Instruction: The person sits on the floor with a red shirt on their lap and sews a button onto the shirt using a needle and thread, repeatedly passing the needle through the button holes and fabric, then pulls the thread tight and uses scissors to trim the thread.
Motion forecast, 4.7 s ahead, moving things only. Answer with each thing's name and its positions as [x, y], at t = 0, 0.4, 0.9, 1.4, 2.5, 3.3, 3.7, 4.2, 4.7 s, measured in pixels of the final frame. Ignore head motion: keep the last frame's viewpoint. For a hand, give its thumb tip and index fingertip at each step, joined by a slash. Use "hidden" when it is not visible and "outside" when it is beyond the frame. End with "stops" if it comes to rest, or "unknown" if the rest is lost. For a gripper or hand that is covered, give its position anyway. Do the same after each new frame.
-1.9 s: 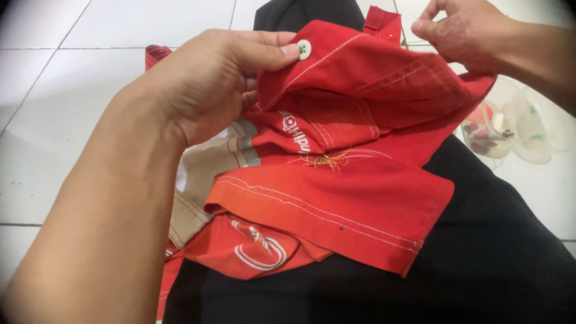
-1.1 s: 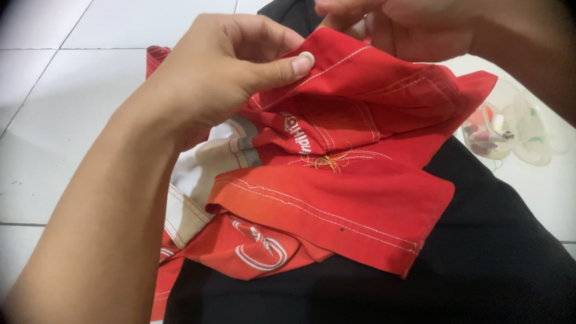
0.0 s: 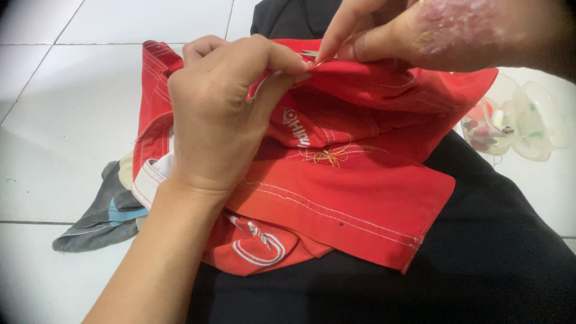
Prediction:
small white button: [303, 61] [303, 63] [312, 62] [319, 65] [320, 58] [321, 55] [320, 58] [320, 71] [325, 77]
left hand: [305, 66]/[293, 70] [300, 66]/[282, 50] [303, 66]/[307, 47] [312, 73]/[314, 50] [313, 63]/[312, 47] [318, 62]/[315, 42] [315, 64]/[313, 45] [317, 78]/[314, 63] [321, 86]/[317, 71]
right hand: [342, 53]/[326, 60] [334, 62]/[324, 60] [344, 68]/[318, 64] [345, 74]/[315, 73] [344, 70]/[322, 68] [350, 73]/[332, 71] [354, 71]/[324, 65] [346, 77]/[323, 74] [346, 80]/[323, 79]

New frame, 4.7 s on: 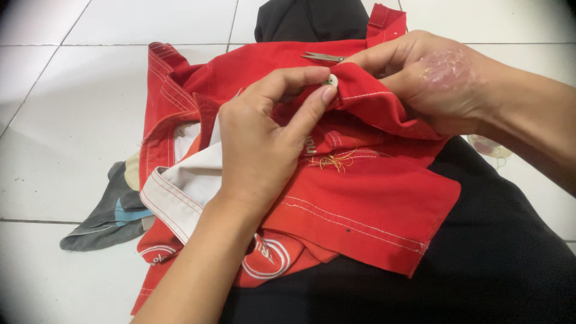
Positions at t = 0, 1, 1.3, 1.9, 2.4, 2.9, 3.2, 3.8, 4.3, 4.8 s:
left hand: [328, 90]/[323, 74] [334, 85]/[328, 65] [332, 87]/[324, 71] [328, 82]/[321, 66] [329, 89]/[322, 70] [326, 84]/[326, 67] [329, 90]/[315, 77] [318, 90]/[297, 65] [327, 86]/[327, 77] [328, 81]/[329, 71]
right hand: [351, 83]/[328, 81] [356, 84]/[325, 76] [354, 84]/[329, 81] [357, 81]/[341, 83] [365, 79]/[335, 79] [365, 72]/[336, 68] [361, 57]/[332, 53] [370, 68]/[345, 82] [359, 84]/[340, 84] [360, 82]/[334, 80]

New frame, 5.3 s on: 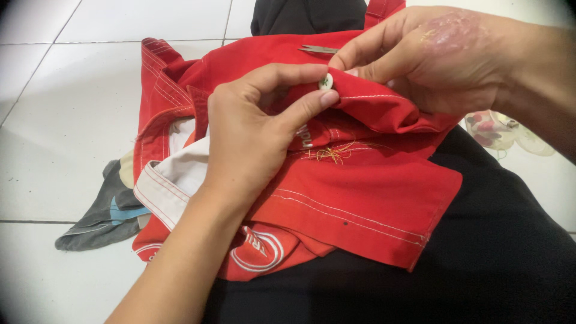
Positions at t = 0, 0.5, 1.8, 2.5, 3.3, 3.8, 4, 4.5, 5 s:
small white button: [326, 82] [328, 85] [327, 83] [324, 83] [326, 79] [332, 66] [331, 71] [330, 78] [333, 56]
sewing needle with green thread: hidden hidden hidden hidden hidden hidden [335, 60] [332, 69] [335, 40]
left hand: [330, 96]/[327, 72] [331, 99]/[325, 78] [330, 96]/[325, 81] [328, 95]/[323, 80] [330, 92]/[324, 73] [337, 78]/[329, 57] [338, 79]/[331, 57] [335, 85]/[334, 65] [331, 62]/[325, 45]
right hand: [350, 76]/[335, 84] [355, 79]/[341, 88] [343, 78]/[330, 89] [344, 82]/[333, 90] [354, 81]/[332, 60] [371, 27]/[360, 17] [359, 70]/[355, 62] [338, 73]/[344, 74] [342, 18]/[338, 27]

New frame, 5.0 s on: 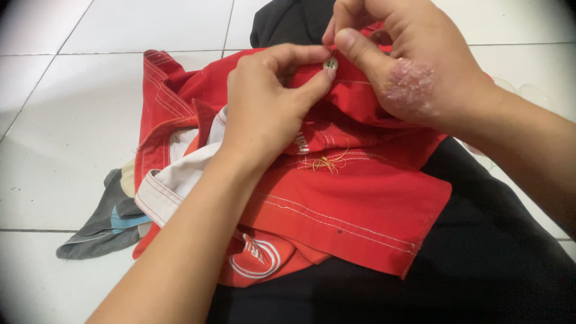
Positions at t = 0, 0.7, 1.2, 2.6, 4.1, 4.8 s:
red shirt with white stitching: [306, 166] [303, 163] [303, 160] [296, 161] [321, 156] [302, 168]
small white button: [330, 65] [307, 69] [305, 66] [307, 70] [304, 44] [313, 58]
sewing needle with green thread: [331, 50] [379, 29] hidden [407, 114] hidden [333, 46]
left hand: [328, 70]/[322, 54] [307, 72]/[304, 61] [306, 68]/[301, 58] [305, 73]/[300, 69] [290, 51]/[291, 35] [302, 61]/[291, 40]
right hand: [338, 29]/[335, 37] [393, 22]/[387, 34] [381, 86]/[400, 49] [435, 95]/[422, 114] [530, 116]/[501, 114] [344, 46]/[347, 32]

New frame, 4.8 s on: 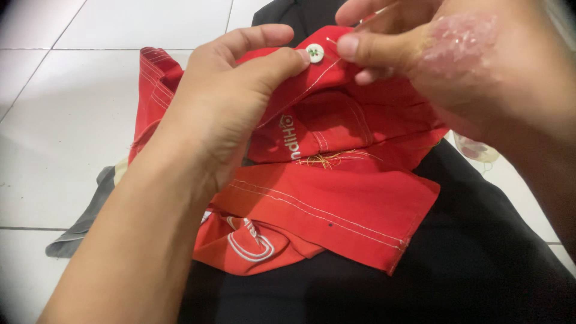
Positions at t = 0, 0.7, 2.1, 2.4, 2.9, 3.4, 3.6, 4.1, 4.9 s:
small white button: [314, 53] [310, 55] [324, 45] [326, 44] [326, 52] [332, 65] [326, 59] [325, 55] [321, 66]
sewing needle with green thread: [334, 41] [318, 61] [334, 42] [331, 44] [331, 51] [345, 37] [342, 55] [340, 60] [330, 68]
left hand: [303, 55]/[293, 36] [298, 54]/[280, 45] [311, 47]/[279, 33] [312, 45]/[277, 31] [311, 52]/[285, 40] [317, 69]/[291, 55] [318, 61]/[286, 50] [311, 61]/[285, 44] [306, 67]/[273, 49]
right hand: [345, 41]/[349, 28] [323, 63]/[328, 73] [347, 43]/[351, 48] [332, 48]/[340, 48] [340, 51]/[335, 60] [363, 32]/[351, 53] [353, 54]/[349, 64] [348, 58]/[338, 62] [340, 76]/[338, 83]

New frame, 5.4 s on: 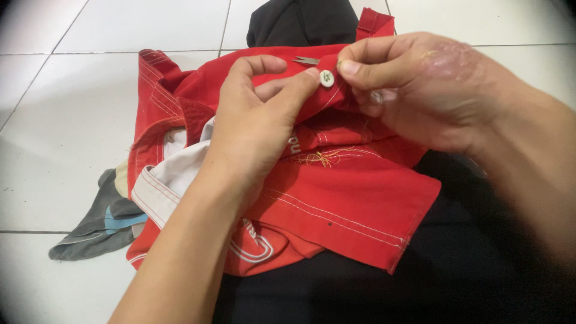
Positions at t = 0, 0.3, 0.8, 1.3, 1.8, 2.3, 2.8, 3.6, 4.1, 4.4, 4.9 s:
small white button: [327, 78] [322, 74] [321, 70] [320, 75] [319, 84] [320, 90] [317, 84] [313, 77] [315, 78] [314, 76] [304, 70]
sewing needle with green thread: [338, 63] [347, 71] [332, 71] [326, 76] hidden hidden hidden [324, 80] [320, 81] [317, 76] [312, 74]
left hand: [312, 77]/[284, 67] [313, 76]/[286, 61] [310, 69]/[277, 56] [309, 73]/[274, 57] [311, 85]/[270, 55] [310, 90]/[278, 56] [306, 84]/[272, 49] [306, 75]/[264, 47] [309, 75]/[267, 51] [308, 75]/[264, 47] [297, 66]/[245, 44]
right hand: [341, 68]/[342, 78] [367, 78]/[368, 83] [346, 73]/[341, 65] [335, 80]/[343, 56] [325, 99]/[335, 65] [323, 101]/[329, 68] [314, 101]/[322, 58] [336, 81]/[343, 81] [330, 81]/[329, 81] [328, 79]/[327, 85] [328, 71]/[342, 87]

